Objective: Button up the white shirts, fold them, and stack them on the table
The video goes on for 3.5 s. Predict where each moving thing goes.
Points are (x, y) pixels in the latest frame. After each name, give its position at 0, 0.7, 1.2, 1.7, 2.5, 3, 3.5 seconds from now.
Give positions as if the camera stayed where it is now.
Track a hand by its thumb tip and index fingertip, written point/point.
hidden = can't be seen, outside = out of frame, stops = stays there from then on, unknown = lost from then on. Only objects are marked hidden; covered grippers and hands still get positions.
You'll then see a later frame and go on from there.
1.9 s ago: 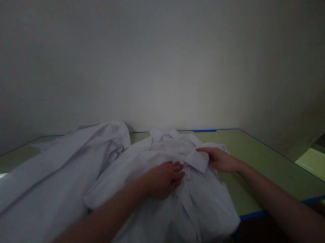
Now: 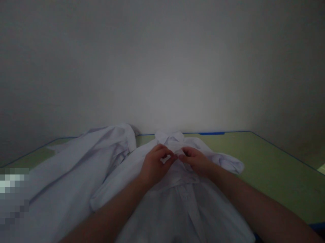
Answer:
white long-sleeved shirt: (180, 206) (181, 207) (181, 208) (181, 208) (182, 209) (183, 211) (184, 213)
left hand: (175, 157)/(174, 157) (176, 157)/(173, 160) (174, 157)/(171, 155) (173, 162)/(172, 159) (174, 163)/(175, 155) stops
right hand: (179, 157)/(177, 157) (179, 157)/(180, 158) (178, 159)/(175, 158) (179, 162)/(175, 161) (180, 164)/(177, 165) (179, 165)/(177, 164) (180, 164)/(177, 162)

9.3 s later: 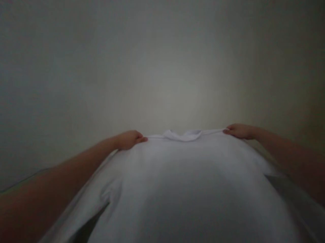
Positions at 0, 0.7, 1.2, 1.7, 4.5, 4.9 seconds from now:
white long-sleeved shirt: (185, 196) (178, 208) (209, 215) (226, 208) (199, 175) (203, 182)
left hand: (148, 140)/(140, 145) (146, 159)/(145, 160) (192, 183)/(191, 169) unknown

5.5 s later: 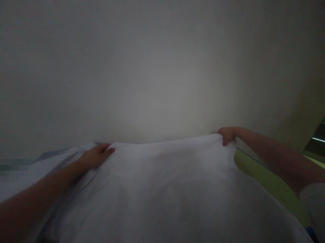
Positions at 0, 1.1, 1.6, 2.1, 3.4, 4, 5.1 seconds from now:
white long-sleeved shirt: (168, 196) (175, 204) (175, 203) (158, 205) (143, 195) (135, 199) (154, 221)
right hand: (223, 144)/(220, 141) (259, 194)/(250, 175) (245, 173)/(234, 169) (173, 160)/(166, 155) (152, 150)/(147, 151) (150, 154)/(146, 149) outside

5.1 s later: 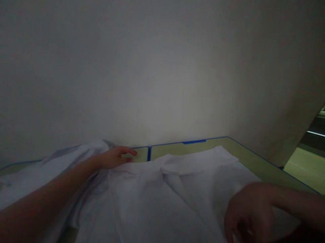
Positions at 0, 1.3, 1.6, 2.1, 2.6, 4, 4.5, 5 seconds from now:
white long-sleeved shirt: (170, 199) (171, 197) (171, 202) (177, 199) (175, 203) (173, 196) (171, 197) (171, 193)
left hand: (130, 163)/(136, 158) (108, 167)/(112, 166) (107, 168)/(112, 166) (120, 162)/(124, 160) (145, 182)/(147, 167) (134, 179)/(135, 164) (133, 179)/(134, 164) (132, 178)/(133, 163)
right hand: (254, 234)/(229, 226) (223, 152)/(220, 153) (228, 154)/(222, 153) (224, 148)/(223, 145) (175, 172)/(173, 160) (209, 155)/(209, 149) (189, 156)/(187, 148) (205, 149)/(208, 144)

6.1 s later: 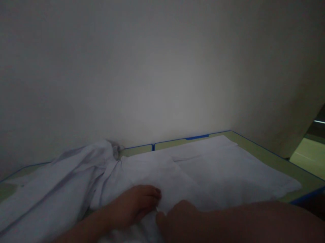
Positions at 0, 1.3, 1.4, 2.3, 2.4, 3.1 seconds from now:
white long-sleeved shirt: (188, 186) (183, 179) (182, 176) (179, 175) (178, 175) (180, 180)
left hand: (155, 208)/(163, 209) (137, 165)/(139, 161) (135, 155)/(136, 157) (132, 152)/(136, 151) (137, 151)/(140, 147) (153, 163)/(154, 152)
right hand: outside/(156, 223) (237, 130)/(232, 128) (231, 131)/(226, 130) (224, 135)/(222, 127) (212, 134)/(211, 127) (204, 149)/(204, 140)

